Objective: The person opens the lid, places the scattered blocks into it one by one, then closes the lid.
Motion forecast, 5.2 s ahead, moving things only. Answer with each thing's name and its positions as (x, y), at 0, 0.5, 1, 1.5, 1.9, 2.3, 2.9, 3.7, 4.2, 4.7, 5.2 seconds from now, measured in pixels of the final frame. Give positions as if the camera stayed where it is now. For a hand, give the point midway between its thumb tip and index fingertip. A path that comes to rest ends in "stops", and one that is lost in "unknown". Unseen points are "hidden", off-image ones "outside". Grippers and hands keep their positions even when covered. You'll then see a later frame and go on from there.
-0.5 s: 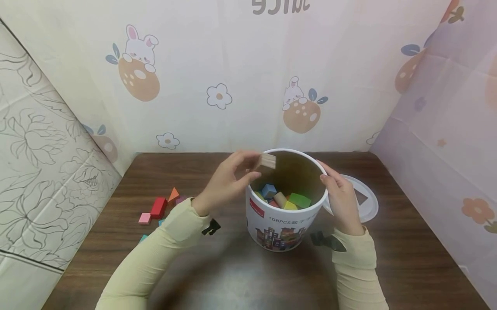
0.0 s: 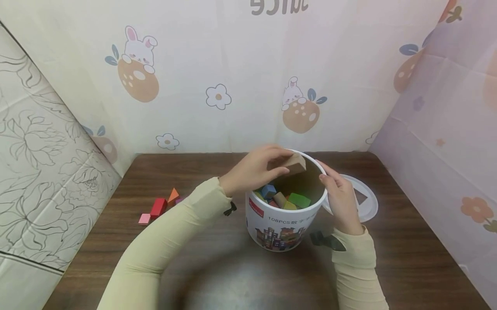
natural wood block: (294, 165) (299, 177) hidden hidden hidden hidden hidden hidden hidden hidden hidden
magenta triangular block: (179, 201) (179, 201) (179, 201) (179, 201) (179, 201) (179, 201) (179, 201) (181, 203) (183, 200) (203, 181) (239, 161)
left hand: (300, 164) (306, 176) (300, 177) (278, 161) (246, 158) (209, 172) (190, 194) (186, 201) (186, 200) (208, 181) (247, 161)

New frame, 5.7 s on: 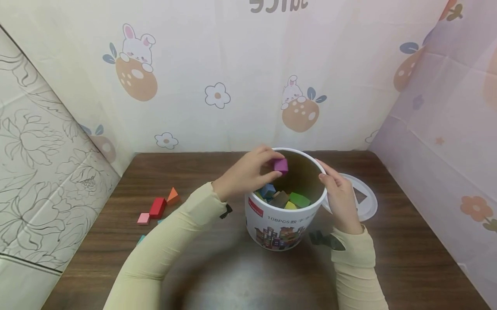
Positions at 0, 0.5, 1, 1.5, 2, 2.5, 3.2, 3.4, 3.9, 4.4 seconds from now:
magenta triangular block: (281, 165) (296, 171) hidden hidden hidden hidden hidden hidden hidden hidden
left hand: (290, 168) (305, 173) (304, 174) (284, 166) (231, 161) (189, 182) (181, 201) (180, 202) (180, 201) (184, 198)

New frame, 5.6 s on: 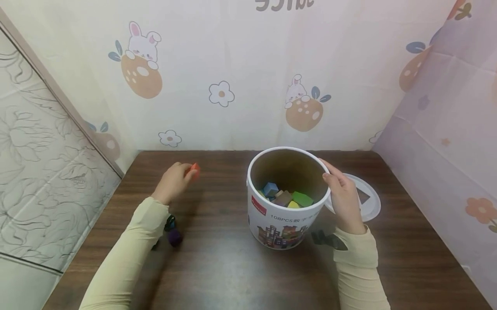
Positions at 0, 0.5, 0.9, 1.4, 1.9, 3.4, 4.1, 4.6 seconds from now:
orange triangular block: (195, 170) (236, 152) (276, 157) (299, 174) hidden hidden hidden hidden
left hand: (202, 171) (244, 154) (283, 160) (306, 173) (309, 178) (202, 196) (186, 237) (186, 237)

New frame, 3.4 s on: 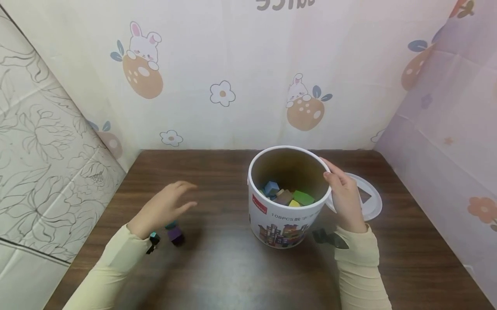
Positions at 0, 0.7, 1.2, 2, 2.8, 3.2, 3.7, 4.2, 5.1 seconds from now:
dark purple cube block: (176, 236) (177, 233) (179, 232) (216, 189) (260, 152) (283, 150) (294, 162) (289, 201) (289, 201)
left hand: (203, 195) (188, 235) (188, 236) (226, 188) (268, 150) (294, 148) (308, 162) (310, 172) (245, 161)

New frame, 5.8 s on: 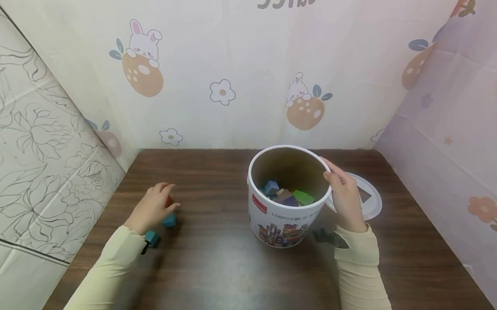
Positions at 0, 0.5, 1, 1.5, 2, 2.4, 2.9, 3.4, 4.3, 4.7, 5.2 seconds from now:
teal cube block: (169, 221) (169, 221) (170, 217) (171, 216) (191, 202) (218, 188) (250, 168) (288, 156) (293, 171) hidden hidden
left hand: (183, 195) (180, 207) (181, 216) (182, 218) (202, 202) (228, 189) (260, 169) (300, 157) (307, 174) stops

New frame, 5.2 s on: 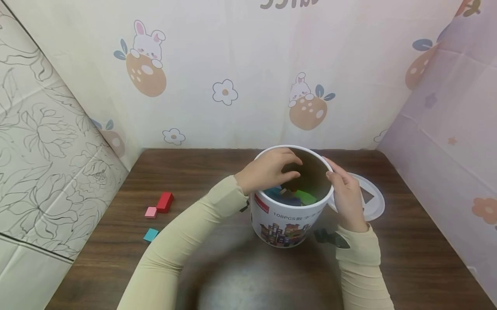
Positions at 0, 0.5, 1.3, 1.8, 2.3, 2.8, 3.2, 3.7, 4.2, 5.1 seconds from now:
red rectangular block: (165, 202) (165, 202) (165, 202) (167, 199) (168, 198) (174, 186) (200, 173) (235, 156) (288, 157) (291, 185)
left hand: (309, 171) (284, 153) (181, 172) (175, 201) (173, 202) (180, 185) (205, 171) (244, 156) (296, 160) (306, 170)

